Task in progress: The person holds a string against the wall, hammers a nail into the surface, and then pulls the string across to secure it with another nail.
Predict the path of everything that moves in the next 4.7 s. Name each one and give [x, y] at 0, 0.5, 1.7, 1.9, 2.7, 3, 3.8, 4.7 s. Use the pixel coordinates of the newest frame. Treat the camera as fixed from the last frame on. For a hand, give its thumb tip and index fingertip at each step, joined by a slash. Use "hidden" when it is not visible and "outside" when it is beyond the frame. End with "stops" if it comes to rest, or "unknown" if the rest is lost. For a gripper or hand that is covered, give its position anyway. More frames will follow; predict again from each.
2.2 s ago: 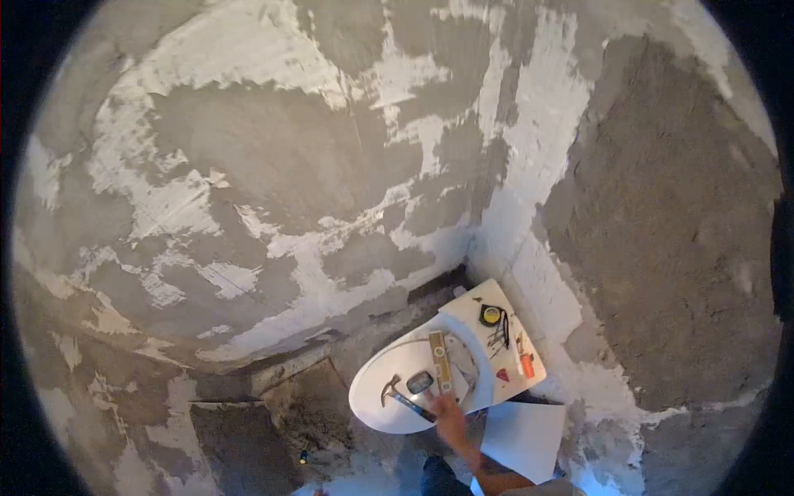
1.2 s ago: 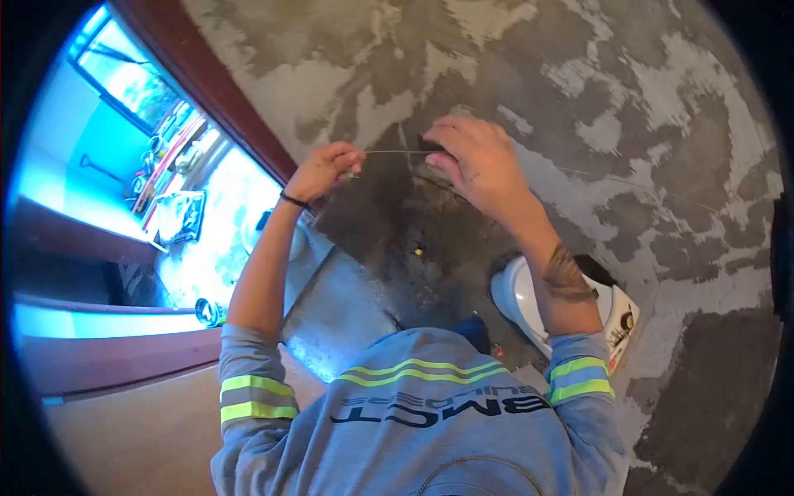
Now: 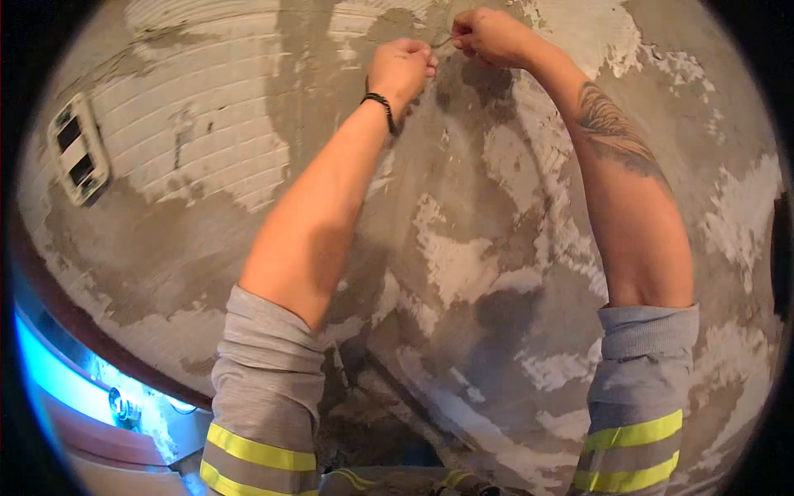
thin white string: [443, 42] [464, 82] [449, 350] [457, 358] [466, 411] [462, 400] [498, 339] [524, 348]
left hand: [425, 49]/[430, 52] [450, 73]/[457, 69] [437, 291]/[449, 288] [448, 326]/[462, 321] [482, 318]/[488, 320] [495, 330]/[500, 329] [497, 335]/[498, 329] [513, 347]/[509, 339]
right hand: [461, 40]/[465, 39] [447, 55]/[449, 60] [473, 309]/[470, 301] [485, 345]/[486, 335] [476, 473]/[476, 462] [519, 349]/[522, 341] [510, 338]/[508, 333] [542, 340]/[535, 333]

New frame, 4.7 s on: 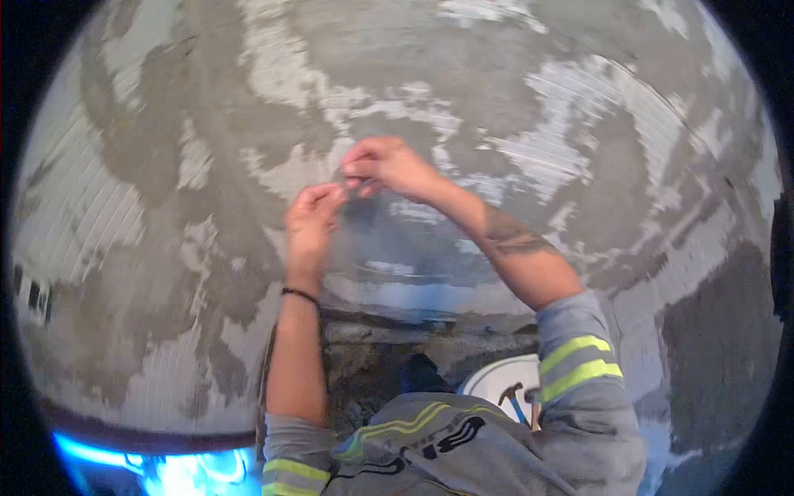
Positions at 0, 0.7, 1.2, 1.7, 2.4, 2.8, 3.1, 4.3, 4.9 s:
thin white string: [344, 184] [332, 187] [299, 181] [225, 100] [201, 32] [197, 36] [223, 39] [207, 33] [197, 38]
left hand: [333, 188]/[332, 186] [325, 182]/[325, 177] [279, 185]/[280, 186] [223, 111]/[225, 108] [207, 25]/[208, 16] [204, 29]/[206, 23] [194, 35]/[197, 33] [191, 30]/[196, 28] [191, 40]/[194, 38]
right hand: [347, 167]/[344, 169] [333, 173]/[334, 178] [300, 156]/[299, 166] [201, 85]/[212, 86] [183, 31]/[188, 23] [183, 35]/[190, 27] [224, 26]/[230, 23] [204, 26]/[208, 22] [195, 30]/[198, 28]

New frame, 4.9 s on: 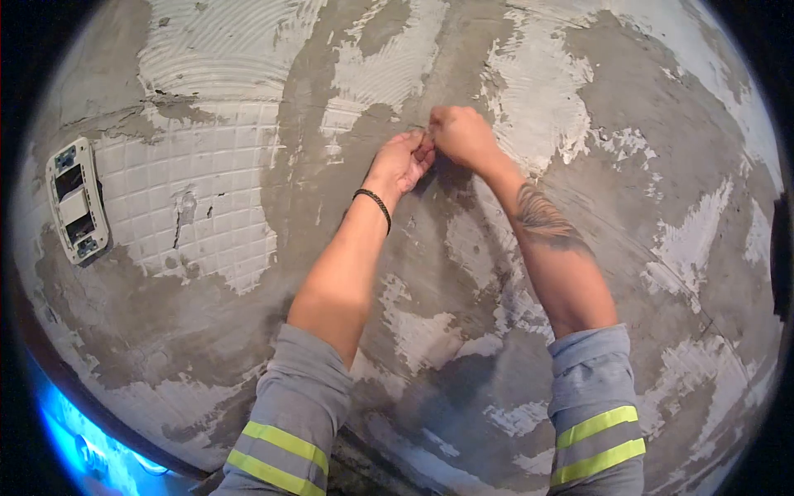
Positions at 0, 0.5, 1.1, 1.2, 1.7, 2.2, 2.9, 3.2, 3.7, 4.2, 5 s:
left hand: [420, 128]/[423, 129] [429, 131]/[432, 132] [419, 133]/[418, 137] [419, 133]/[417, 135] [422, 138]/[420, 134] [415, 137]/[411, 137] [421, 131]/[424, 132] [416, 131]/[416, 126] [418, 125]/[410, 118] stops

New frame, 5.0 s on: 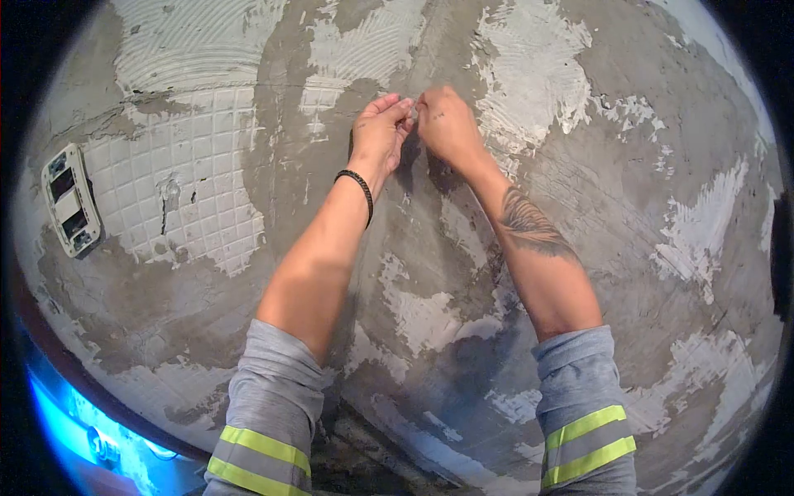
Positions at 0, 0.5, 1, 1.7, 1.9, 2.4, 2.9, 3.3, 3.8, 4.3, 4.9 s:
thin white string: [414, 109] [404, 116] [356, 248] [435, 344] [445, 363] [524, 385] [523, 463] [485, 461] [546, 417] [499, 404] [476, 397]
left hand: [407, 99]/[396, 92] [399, 120]/[395, 106] [335, 247]/[340, 233] [360, 384]/[368, 373] [392, 377]/[407, 360] [510, 395]/[503, 380] [523, 415]/[533, 402] [512, 387]/[512, 380] [541, 431]/[537, 420] [489, 399]/[475, 384] [470, 388]/[464, 374]
right hand: [419, 106]/[424, 101] [419, 111]/[416, 107] [387, 250]/[394, 247] [510, 306]/[506, 300] [493, 338]/[495, 353] [539, 380]/[542, 383] [539, 402]/[533, 397] [542, 416]/[541, 412] [545, 397]/[543, 390] [517, 406]/[515, 390] [495, 409]/[494, 402]

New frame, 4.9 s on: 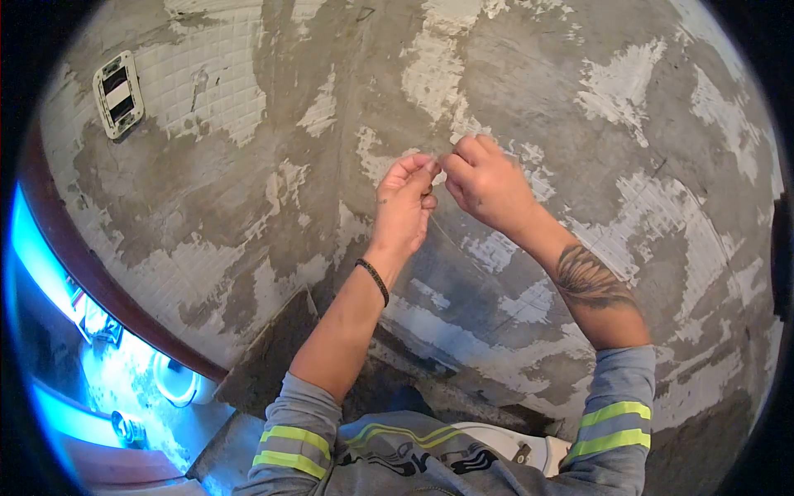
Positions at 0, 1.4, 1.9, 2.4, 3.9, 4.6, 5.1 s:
thin white string: [438, 167] [397, 167] [394, 162] [394, 170] [408, 205] [383, 88] [397, 45]
left hand: [432, 161]/[427, 156] [391, 160]/[391, 155] [392, 164]/[390, 157] [390, 170]/[386, 161] [352, 188]/[349, 172] [385, 115]/[392, 110] [417, 45]/[425, 43]
right hand: [454, 176]/[450, 164] [407, 170]/[409, 168] [400, 158]/[410, 157] [400, 166]/[409, 162] [407, 147]/[418, 143] [370, 56]/[374, 53] [373, 29]/[377, 28]

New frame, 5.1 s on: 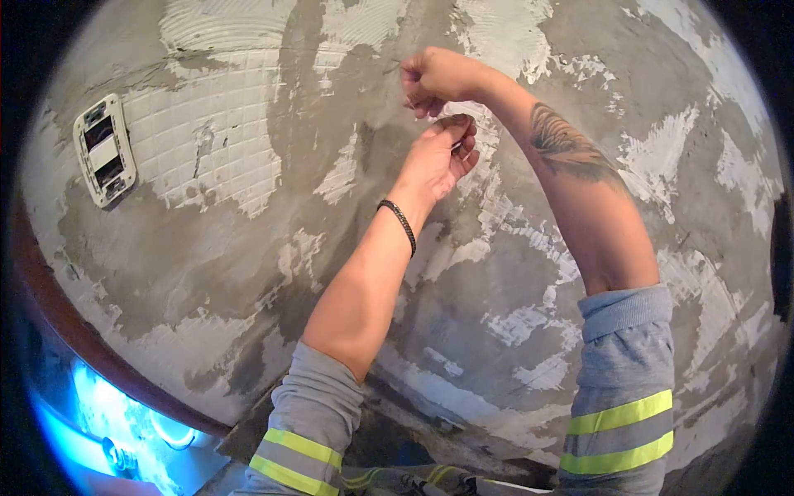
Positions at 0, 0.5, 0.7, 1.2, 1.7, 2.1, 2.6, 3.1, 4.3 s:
thin white string: [437, 117] [421, 91] [424, 85] [425, 78] [449, 76] [427, 92] [408, 108] hidden hidden
left hand: [459, 118]/[466, 115] [414, 94]/[418, 89] [437, 85]/[440, 80] [433, 79]/[434, 76] [428, 61]/[425, 60] [384, 86]/[392, 84] [403, 92]/[404, 97] [382, 225]/[389, 224] outside
right hand: [410, 94]/[415, 93] [411, 76]/[413, 74] [415, 78]/[414, 68] [419, 70]/[419, 60] [461, 79]/[464, 78] [387, 90]/[389, 84] [424, 107]/[430, 98] [368, 316]/[367, 317] outside

